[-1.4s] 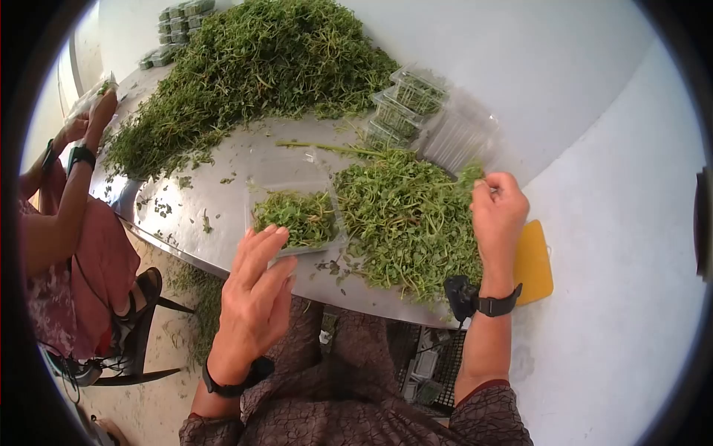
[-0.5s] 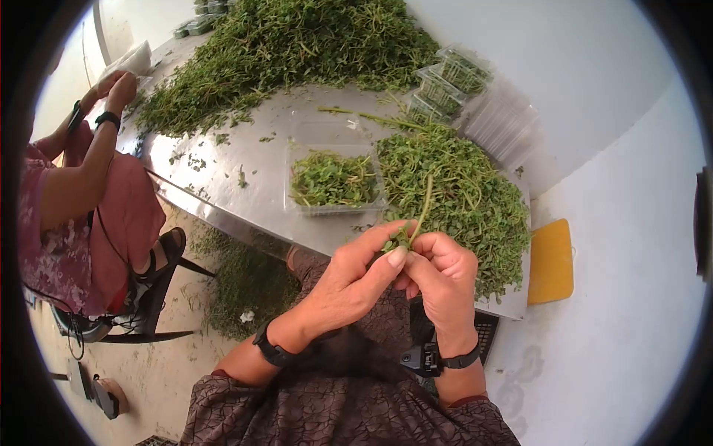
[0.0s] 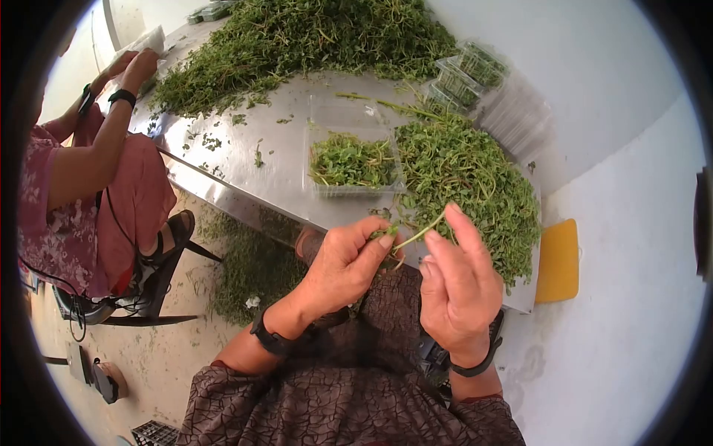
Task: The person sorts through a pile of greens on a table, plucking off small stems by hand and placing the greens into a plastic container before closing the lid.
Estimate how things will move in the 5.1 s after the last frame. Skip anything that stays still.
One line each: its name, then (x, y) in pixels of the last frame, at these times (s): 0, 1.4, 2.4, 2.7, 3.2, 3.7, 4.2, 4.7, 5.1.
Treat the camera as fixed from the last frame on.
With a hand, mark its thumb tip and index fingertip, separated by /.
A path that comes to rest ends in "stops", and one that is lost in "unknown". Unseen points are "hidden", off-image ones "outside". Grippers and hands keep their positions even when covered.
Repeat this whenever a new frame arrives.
long-stemmed green sprig: (394, 237) (387, 264) (360, 164) hidden hidden hidden hidden hidden hidden
left hand: (390, 237)/(399, 243) (399, 276)/(398, 280) (374, 174)/(379, 175) (366, 143)/(371, 114) (325, 165)/(339, 147) (329, 207)/(336, 184) (319, 183)/(319, 173) (325, 181)/(330, 158) (342, 186)/(341, 160)
right hand: (433, 256)/(433, 237) (426, 266)/(420, 258) (423, 192)/(422, 187) (416, 148)/(417, 135) (398, 181)/(394, 157) (370, 206)/(379, 187) (387, 183)/(394, 156) (349, 187)/(347, 171) (413, 179)/(405, 156)

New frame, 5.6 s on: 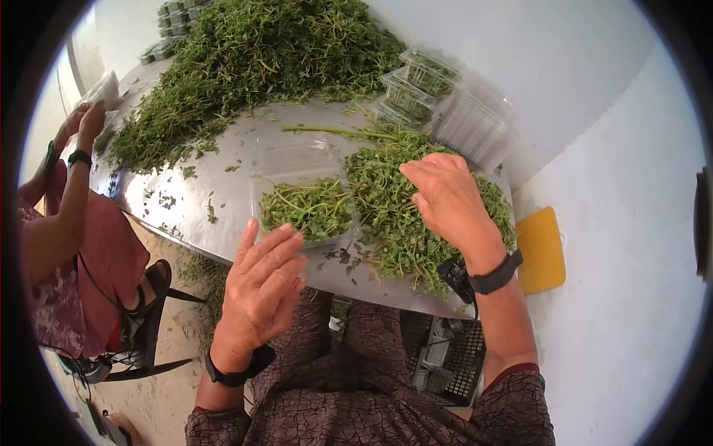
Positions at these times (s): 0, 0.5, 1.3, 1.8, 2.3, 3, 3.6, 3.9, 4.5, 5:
leafy green sprig: hidden hidden (464, 174) (497, 148) (501, 159) (388, 260) (372, 299) (375, 310) (375, 317) (377, 309)
left hand: (293, 277)/(298, 262) (290, 282)/(296, 274) (293, 285)/(299, 277) (298, 286)/(304, 278) (345, 290)/(359, 254) (394, 309)/(366, 233) (359, 315)/(366, 281) (369, 326)/(377, 324) (368, 331)/(370, 348) (359, 320)/(365, 340)
right hand: (419, 188)/(408, 176) (472, 151)/(467, 151) (462, 175)/(463, 169) (504, 151)/(499, 143) (509, 157)/(498, 155) (395, 268)/(380, 259) (385, 302)/(379, 288) (386, 312)/(375, 289) (385, 313)/(364, 302) (400, 303)/(378, 287)

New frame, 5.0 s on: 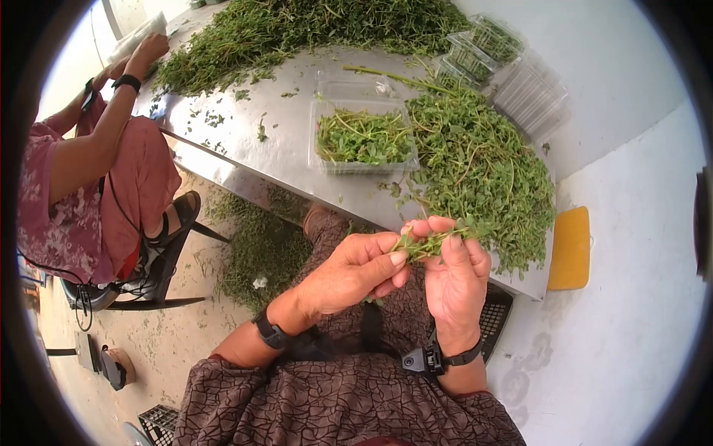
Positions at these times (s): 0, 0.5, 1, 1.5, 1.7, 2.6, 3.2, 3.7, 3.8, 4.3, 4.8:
leafy green sprig: (428, 242) (424, 235) (423, 226) (424, 227) (417, 205) hidden hidden hidden hidden hidden hidden
left hand: (407, 251)/(408, 275) (407, 247)/(420, 261) (402, 237)/(415, 263) (405, 252)/(411, 273) (392, 224)/(406, 241) (345, 136)/(365, 94) (300, 160)/(313, 133) (313, 149)/(325, 128) (297, 147)/(306, 127) (330, 177)/(329, 154) (361, 179)/(358, 150)
right hand: (453, 238)/(433, 218) (440, 229)/(421, 216) (433, 212)/(408, 208) (423, 215)/(400, 215) (419, 193)/(396, 189) (413, 122)/(413, 104) (401, 146)/(399, 129) (392, 143)/(394, 123) (395, 144)/(397, 119) (366, 178)/(367, 149) (370, 164)/(373, 131)

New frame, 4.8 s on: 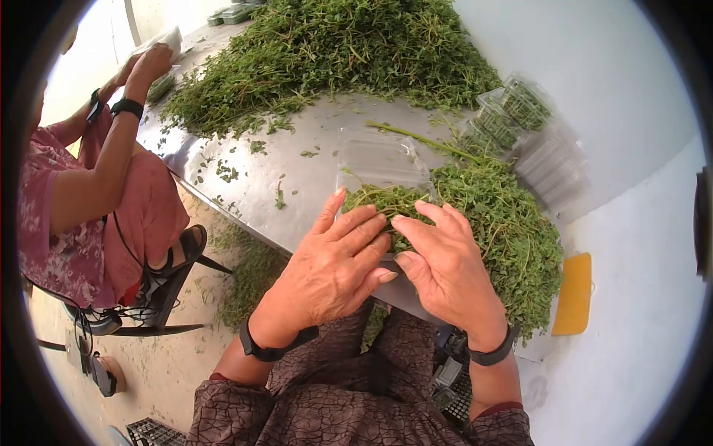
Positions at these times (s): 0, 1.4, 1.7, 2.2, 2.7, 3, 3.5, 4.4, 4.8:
left hand: (387, 271)/(385, 238) (340, 268)/(350, 260) (378, 312)/(390, 311) (377, 320)/(390, 315) (377, 324)/(393, 318) (377, 323)/(391, 317) (383, 329)/(401, 323) (382, 324)/(395, 319) (346, 278)/(357, 270)
right hand: (398, 259)/(402, 221) (501, 300)/(512, 276) (482, 296)/(493, 280) (511, 276)/(510, 270) (459, 287)/(468, 274) (520, 273)/(518, 270) (487, 284)/(493, 259) (492, 295)/(497, 289) (515, 287)/(512, 272)

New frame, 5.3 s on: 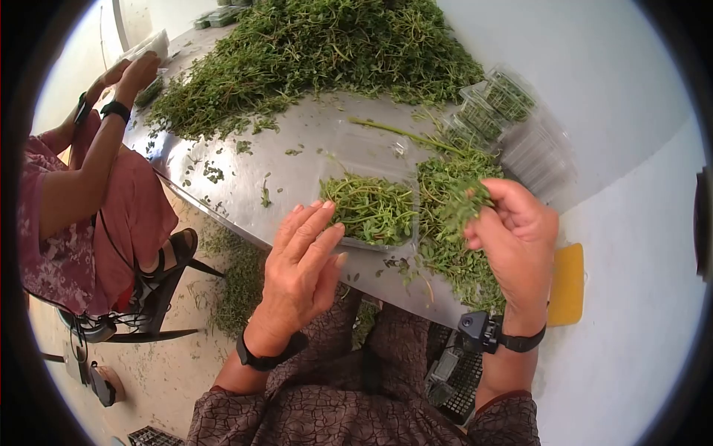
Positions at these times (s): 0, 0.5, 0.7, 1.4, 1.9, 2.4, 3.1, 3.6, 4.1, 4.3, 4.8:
small green sprig: hidden hidden hidden hidden hidden (522, 223) (419, 324) (400, 363) (412, 371) (448, 349) (416, 343)
left hand: (333, 256)/(338, 229) (325, 250)/(339, 226) (315, 248)/(332, 222) (327, 260)/(340, 244) (328, 266)/(342, 249) (321, 268)/(336, 251) (417, 327)/(432, 296) (399, 331)/(418, 334) (400, 347)/(413, 344) (352, 352)/(383, 355) (399, 327)/(422, 319)
right hand: (477, 206)/(468, 189) (462, 230)/(465, 212) (478, 267)/(484, 251) (492, 270)/(497, 274) (488, 228)/(473, 205) (523, 219)/(517, 218) (406, 327)/(402, 334) (413, 341)/(395, 340) (428, 335)/(410, 334) (464, 318)/(444, 317) (450, 327)/(434, 314)

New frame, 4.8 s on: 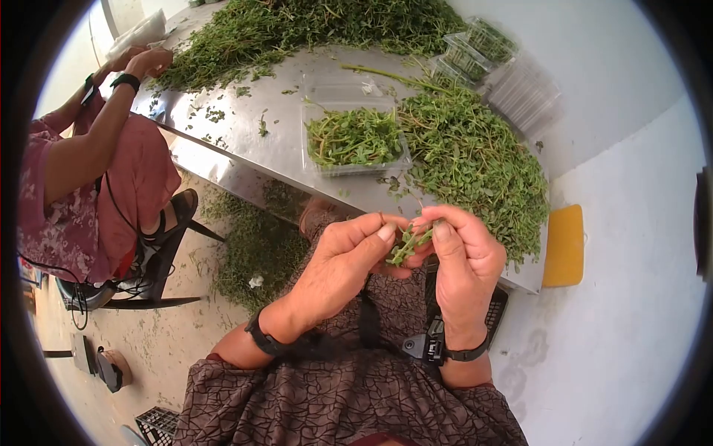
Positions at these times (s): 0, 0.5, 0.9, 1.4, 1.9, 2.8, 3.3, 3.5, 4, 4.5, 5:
clear plastic clamshell container: (354, 128) (354, 128) (354, 128) (354, 128) (354, 128) (354, 128) (347, 122) (346, 118) stops
small green sprig: (408, 244) (403, 257) (434, 270) (359, 209) hidden hidden hidden hidden hidden hidden hidden
left hand: (389, 226)/(414, 224) (387, 257)/(402, 248) (386, 248)/(394, 266) (364, 197)/(388, 197) (305, 102)/(315, 90) (274, 135)/(288, 99) (301, 160)/(303, 133) (299, 157)/(300, 133) (342, 169)/(344, 138) (349, 177)/(348, 155) (352, 167)/(349, 144)
right hand: (441, 221)/(423, 209) (427, 235)/(414, 224) (444, 233)/(418, 231) (384, 199)/(373, 183) (394, 108)/(390, 99) (370, 149)/(355, 122) (337, 158)/(320, 129) (340, 155)/(321, 128) (381, 155)/(366, 124) (379, 135)/(378, 113) (365, 133)/(360, 100)

